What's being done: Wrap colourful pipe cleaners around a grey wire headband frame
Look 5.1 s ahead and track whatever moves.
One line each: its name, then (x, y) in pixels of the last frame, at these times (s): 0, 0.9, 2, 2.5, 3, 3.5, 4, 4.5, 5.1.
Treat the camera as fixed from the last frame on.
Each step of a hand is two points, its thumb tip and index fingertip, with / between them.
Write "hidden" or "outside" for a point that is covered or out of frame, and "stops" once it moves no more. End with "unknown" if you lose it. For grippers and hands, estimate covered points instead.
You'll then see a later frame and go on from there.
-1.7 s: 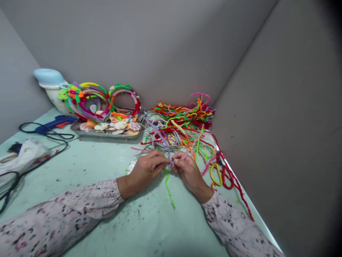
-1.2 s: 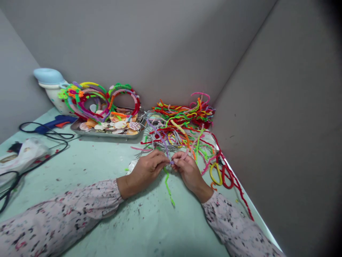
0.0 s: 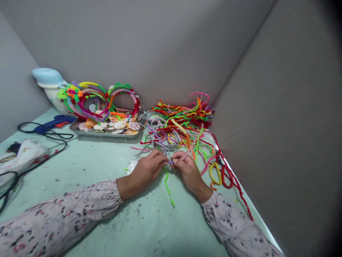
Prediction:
pipe-cleaner-wrapped wire headband: (172, 161) (172, 162) (171, 163) (177, 156) (176, 159) (176, 157) (171, 159) stops
left hand: (165, 162)/(169, 162) (165, 163)/(168, 164) (165, 163)/(167, 165) (162, 159)/(166, 155) (162, 162)/(165, 147) (165, 162)/(169, 156) (166, 158)/(165, 163) stops
right hand: (174, 160)/(172, 159) (173, 160)/(172, 159) (173, 162)/(172, 160) (179, 155)/(178, 153) (179, 158)/(178, 156) (178, 156)/(177, 154) (173, 158)/(172, 157) (172, 159)/(171, 159) (171, 161)/(168, 160)

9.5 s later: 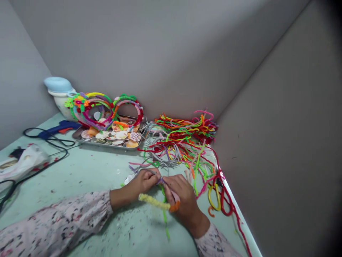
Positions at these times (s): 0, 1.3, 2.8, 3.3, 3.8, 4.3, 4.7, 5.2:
pipe-cleaner-wrapped wire headband: (164, 183) (168, 180) (179, 169) (167, 177) stops
left hand: (163, 176)/(157, 183) (165, 181)/(163, 181) (163, 182)/(167, 182) (166, 180)/(164, 183) (165, 180)/(163, 179) (165, 179)/(162, 179) stops
right hand: (167, 187)/(160, 181) (171, 181)/(167, 177) (180, 171)/(178, 167) (170, 180)/(167, 175) (168, 181)/(165, 176) (167, 181)/(164, 176) stops

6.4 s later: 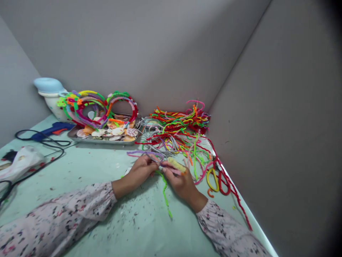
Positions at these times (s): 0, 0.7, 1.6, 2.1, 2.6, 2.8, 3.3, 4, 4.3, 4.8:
right hand: (166, 170)/(161, 165) (167, 168)/(161, 166) (166, 171)/(160, 164) (165, 174)/(159, 162) (167, 169)/(163, 161) stops

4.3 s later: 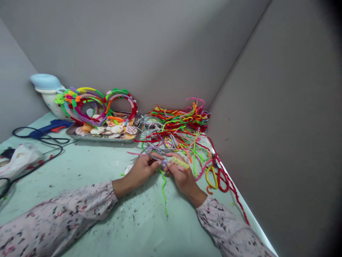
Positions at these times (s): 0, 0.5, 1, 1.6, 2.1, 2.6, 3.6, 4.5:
right hand: (169, 164)/(166, 156) (168, 167)/(165, 157) (169, 165)/(165, 157) (168, 165)/(164, 158) (168, 166)/(164, 158) (166, 167)/(162, 162) (171, 161)/(169, 160) (170, 163)/(168, 162)

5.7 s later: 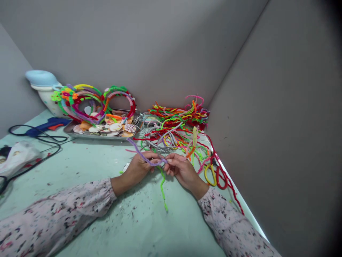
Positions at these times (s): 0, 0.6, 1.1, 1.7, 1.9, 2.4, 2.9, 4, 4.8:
left hand: (163, 160)/(163, 165) (162, 160)/(163, 165) (159, 159)/(160, 163) (159, 160)/(157, 165) (159, 160)/(157, 165) (157, 161)/(157, 164) (159, 160)/(159, 163) stops
right hand: (168, 161)/(166, 159) (168, 160)/(166, 159) (166, 160)/(165, 160) (165, 161)/(164, 160) (164, 160)/(163, 160) (163, 161)/(162, 161) (164, 161)/(163, 160) (164, 166)/(161, 164) (164, 167)/(161, 164)

